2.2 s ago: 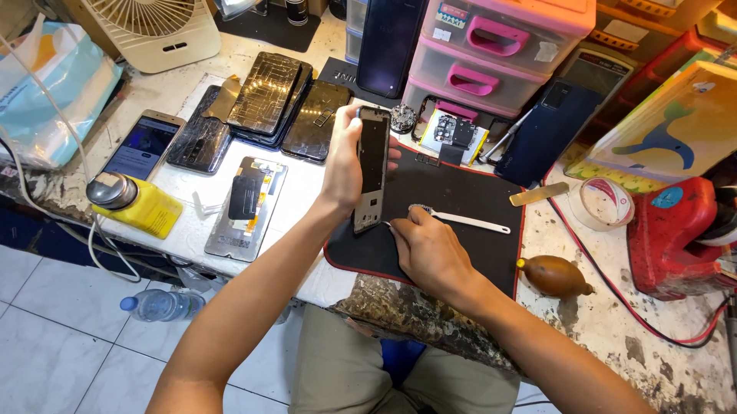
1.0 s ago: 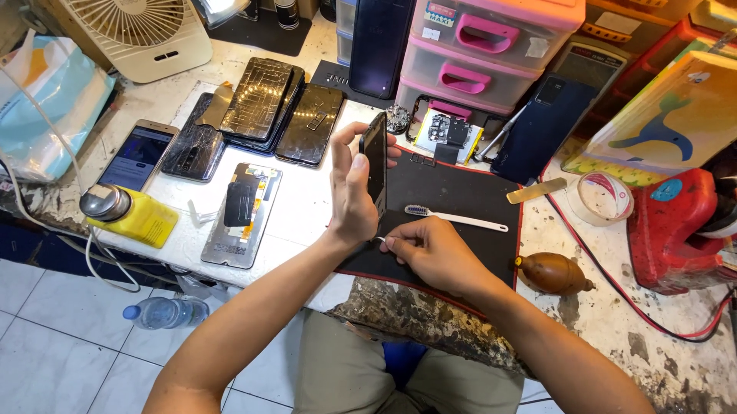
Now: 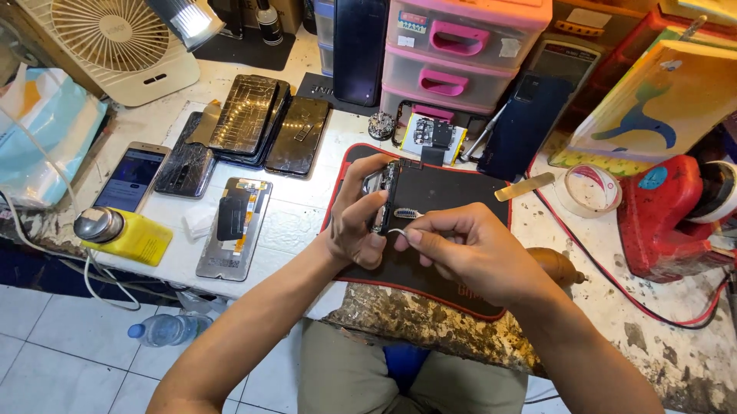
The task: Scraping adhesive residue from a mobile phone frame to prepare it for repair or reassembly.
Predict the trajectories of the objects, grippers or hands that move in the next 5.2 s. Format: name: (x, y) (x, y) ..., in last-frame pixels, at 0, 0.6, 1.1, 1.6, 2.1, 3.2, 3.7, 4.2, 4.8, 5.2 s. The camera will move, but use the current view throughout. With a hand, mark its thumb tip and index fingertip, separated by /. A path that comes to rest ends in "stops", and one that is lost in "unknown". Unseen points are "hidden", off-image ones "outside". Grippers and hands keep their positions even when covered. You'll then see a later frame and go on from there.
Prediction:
grey phone frame with black inner panel: (386, 195) (365, 180) (337, 169) (351, 178) (374, 202) (384, 218) (387, 216) (388, 213) (390, 208) (383, 201)
curved gold tweezers: (409, 233) (402, 204) (409, 258) (503, 311) (460, 207) (431, 173) (430, 170) (433, 171) hidden hidden
left hand: (379, 238)/(382, 199) (324, 159)/(344, 132) (294, 132)/(335, 119) (317, 136)/(361, 129) (358, 148)/(404, 156) (387, 159)/(432, 176) (385, 162)/(416, 170) (382, 162)/(409, 166) (375, 163)/(402, 155) (361, 156)/(389, 145)
right hand: (416, 236)/(402, 250) (407, 206)/(393, 216) (416, 261)/(407, 258) (506, 313)/(501, 321) (464, 213)/(458, 205) (437, 192)/(430, 178) (440, 188)/(428, 180) (446, 184)/(432, 175) (437, 196)/(427, 188) (422, 215)/(413, 212)

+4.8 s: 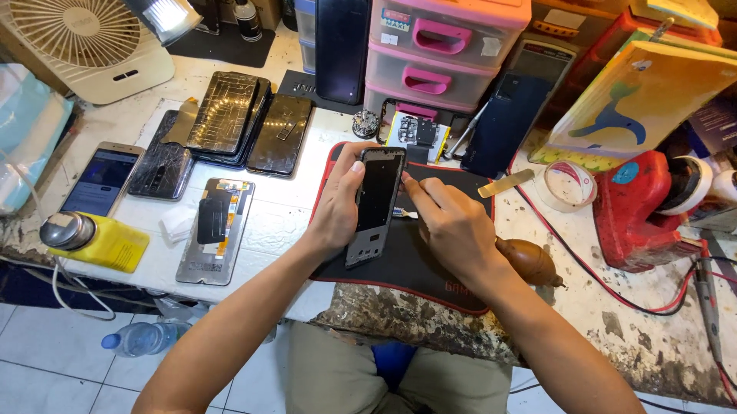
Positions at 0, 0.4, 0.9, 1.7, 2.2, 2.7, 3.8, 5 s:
grey phone frame with black inner panel: (375, 206) (368, 199) (357, 193) (351, 183) (381, 204) (387, 212) (353, 197) (370, 226)
white toothbrush: (408, 214) (408, 214) (408, 214) (408, 214) (408, 214) (408, 214) (408, 214) (400, 156)
curved gold tweezers: hidden hidden hidden (382, 245) (408, 239) (411, 250) (468, 200) hidden
left hand: (359, 161)/(387, 153) (345, 153)/(373, 142) (328, 149)/(352, 135) (329, 185)/(336, 147) (381, 245)/(382, 208) (388, 256)/(395, 224) (332, 139)/(380, 140) (363, 166)/(401, 149)
right hand: (422, 193)/(412, 185) (407, 212)/(398, 209) (397, 245)/(388, 242) (374, 242)/(363, 244) (401, 239)/(389, 244) (416, 244)/(409, 260) (452, 202)/(450, 196) (412, 139)/(426, 141)

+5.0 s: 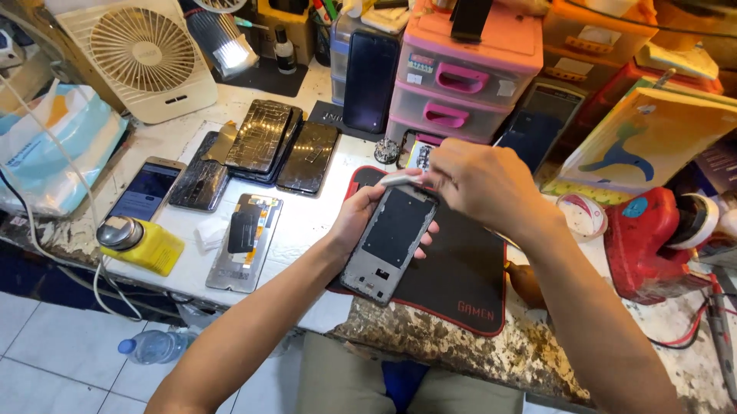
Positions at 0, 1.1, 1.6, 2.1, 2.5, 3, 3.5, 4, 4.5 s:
grey phone frame with black inner panel: (390, 243) (327, 172) (337, 182) (358, 194) (382, 213) (385, 215) (385, 213) (358, 196) (386, 215)
white toothbrush: (424, 178) (386, 260) (410, 220) (406, 219) (416, 185) (446, 171) (449, 170) (403, 210) (440, 159)
left hand: (386, 187)/(422, 173) (284, 146)/(292, 112) (294, 155)/(302, 132) (320, 161)/(328, 141) (356, 169)/(374, 152) (362, 170)/(382, 156) (360, 166)/(380, 151) (321, 160)/(331, 141) (361, 168)/(381, 155)
right hand: (433, 164)/(446, 167) (402, 259)/(387, 265) (430, 226)/(416, 221) (417, 225)/(407, 221) (430, 192)/(417, 185) (452, 184)/(439, 171) (455, 183)/(445, 173) (413, 215)/(401, 211) (445, 176)/(434, 165)

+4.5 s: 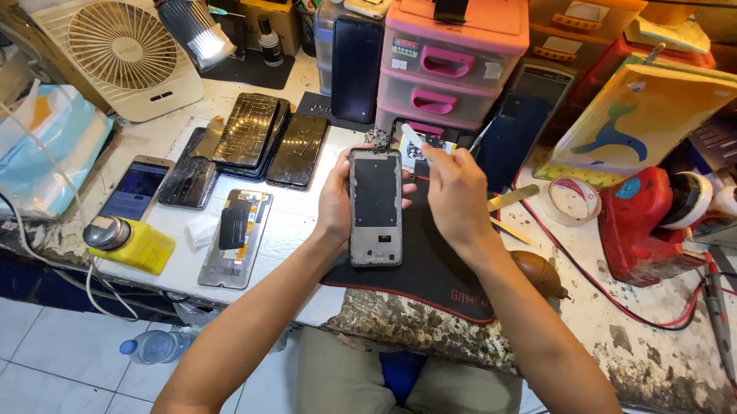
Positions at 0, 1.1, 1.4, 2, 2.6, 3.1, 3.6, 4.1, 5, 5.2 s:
grey phone frame with black inner panel: (375, 207) (366, 201) (365, 201) (311, 172) (352, 207) (360, 231) (370, 229) (362, 223) (396, 245) (394, 247)
white toothbrush: (425, 148) (385, 232) (382, 231) (418, 218) (428, 242) (481, 216) stops
flat metal scraper blade: (514, 197) (514, 197) (514, 197) (514, 197) (514, 197) (503, 203) (509, 201) (438, 216) (440, 189) (425, 191)
left hand: (348, 161)/(368, 147) (338, 162)/(363, 134) (335, 162)/(360, 136) (276, 139)/(299, 125) (361, 179)/(366, 152) (382, 196)/(390, 177) (381, 210)/(394, 180) (374, 208)/(383, 175) (391, 209)/(400, 195) (421, 219)/(419, 210)
right hand: (433, 166)/(421, 155) (378, 232)/(390, 174) (380, 229)/(387, 173) (417, 218)/(420, 223) (433, 238)/(436, 231) (517, 210)/(501, 200) (521, 206)/(514, 197) (433, 217)/(429, 219) (436, 181)/(436, 184) (423, 188)/(429, 191)

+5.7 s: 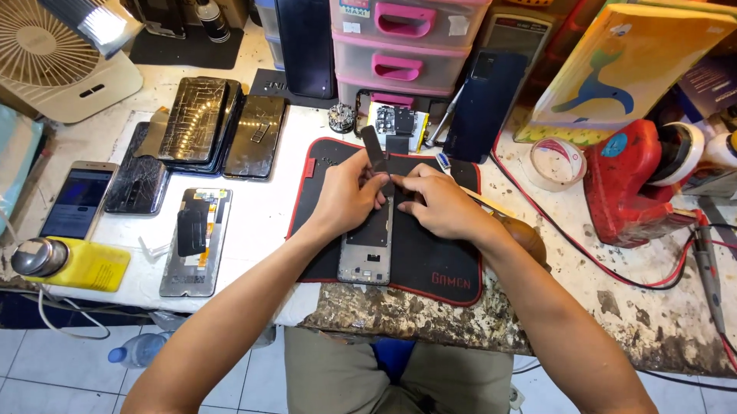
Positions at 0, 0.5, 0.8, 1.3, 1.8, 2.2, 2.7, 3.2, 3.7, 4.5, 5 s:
flat metal scraper blade: (378, 161) (382, 165) (382, 163) (375, 163) (378, 164) (379, 169) (378, 176) (380, 177) (384, 181) (387, 183) (389, 185)
left hand: (383, 176)/(380, 179) (389, 175)/(386, 179) (389, 176)/(383, 183) (386, 178)/(380, 186) (385, 177)/(384, 183) (385, 180)/(384, 186) (383, 184)/(383, 190) (384, 185)/(382, 192) (388, 187)/(384, 193) (391, 188)/(387, 194) (392, 189)/(390, 193)
right hand: (401, 204)/(399, 194) (377, 249)/(392, 180) stops

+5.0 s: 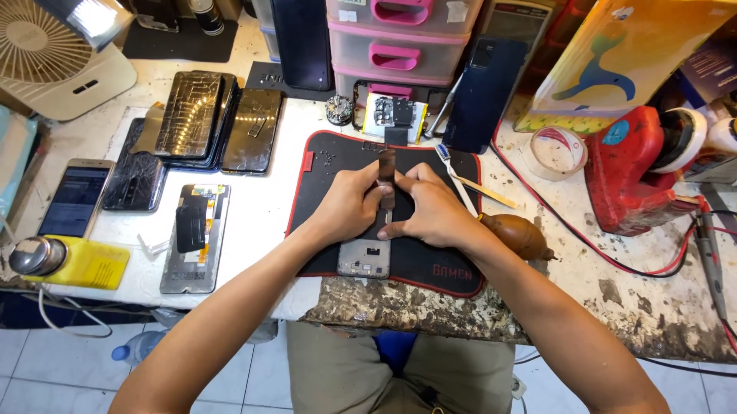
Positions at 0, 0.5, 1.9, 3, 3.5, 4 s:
flat metal scraper blade: (387, 178) (384, 175) (366, 164) (372, 168) (371, 166) (372, 175)

